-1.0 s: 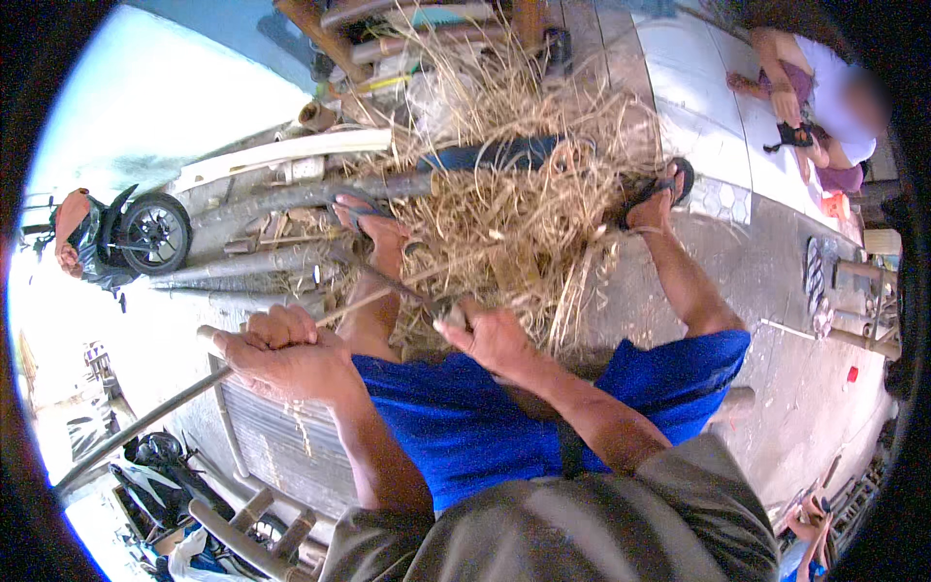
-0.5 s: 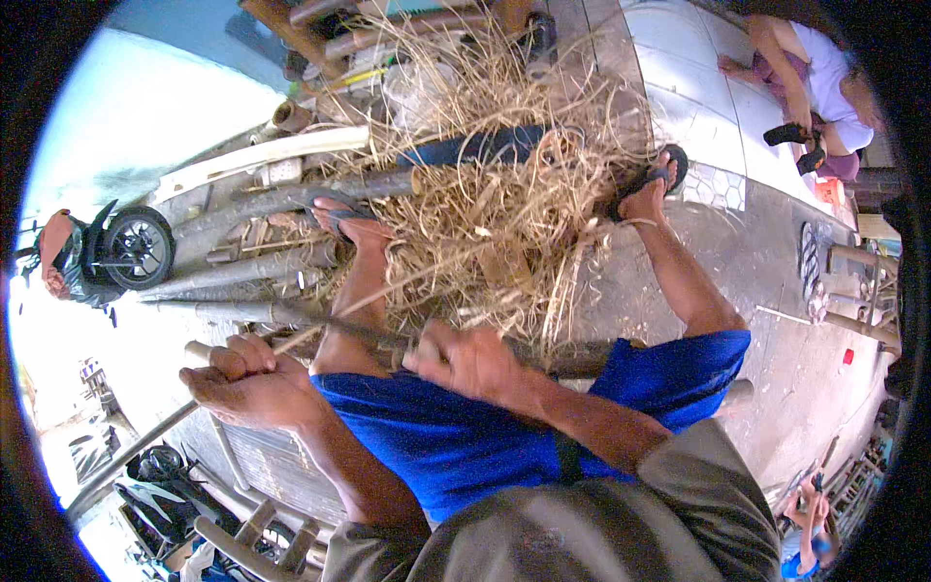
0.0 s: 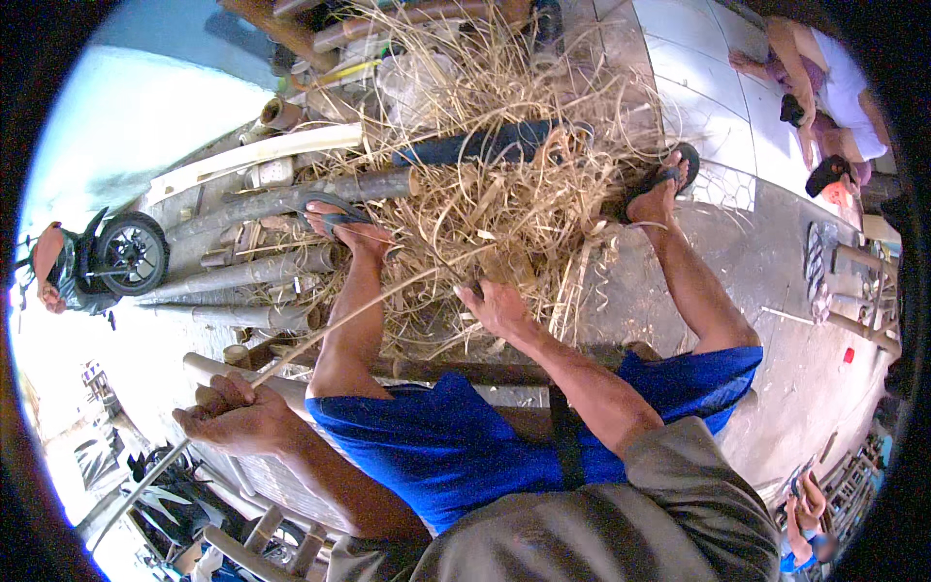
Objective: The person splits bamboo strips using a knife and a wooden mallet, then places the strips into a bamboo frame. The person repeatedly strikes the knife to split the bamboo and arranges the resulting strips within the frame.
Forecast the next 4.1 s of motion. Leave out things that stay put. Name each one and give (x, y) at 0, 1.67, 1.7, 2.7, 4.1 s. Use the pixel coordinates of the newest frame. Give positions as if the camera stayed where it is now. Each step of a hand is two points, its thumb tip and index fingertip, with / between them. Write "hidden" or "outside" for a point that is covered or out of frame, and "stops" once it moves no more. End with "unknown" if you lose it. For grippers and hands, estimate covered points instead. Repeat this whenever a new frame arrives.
long thin bamboo strip: (276, 367) (336, 344) (335, 345) (314, 322) (270, 375)
dark-bladed knife: (447, 268) (368, 321) (379, 314) (462, 287) (498, 275)
left hand: (170, 411)/(210, 420) (214, 395)/(273, 378) (214, 395)/(274, 379) (191, 359)/(235, 354) (152, 438)/(184, 441)
right hand: (451, 304)/(480, 307) (417, 366)/(436, 348) (421, 358)/(440, 342) (466, 306)/(484, 306) (505, 303)/(521, 321)

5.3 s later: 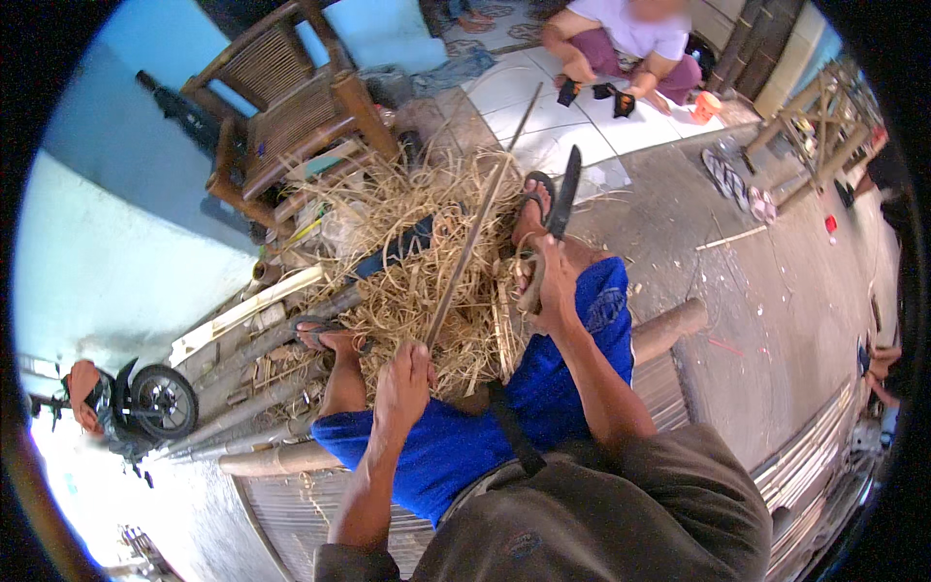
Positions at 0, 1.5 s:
long thin bamboo strip: (444, 308) (406, 311)
dark-bladed knife: (557, 218) (516, 192)
left hand: (430, 353)/(427, 356) (379, 378)/(380, 366)
right hand: (546, 240)/(532, 254) (524, 212)/(538, 202)

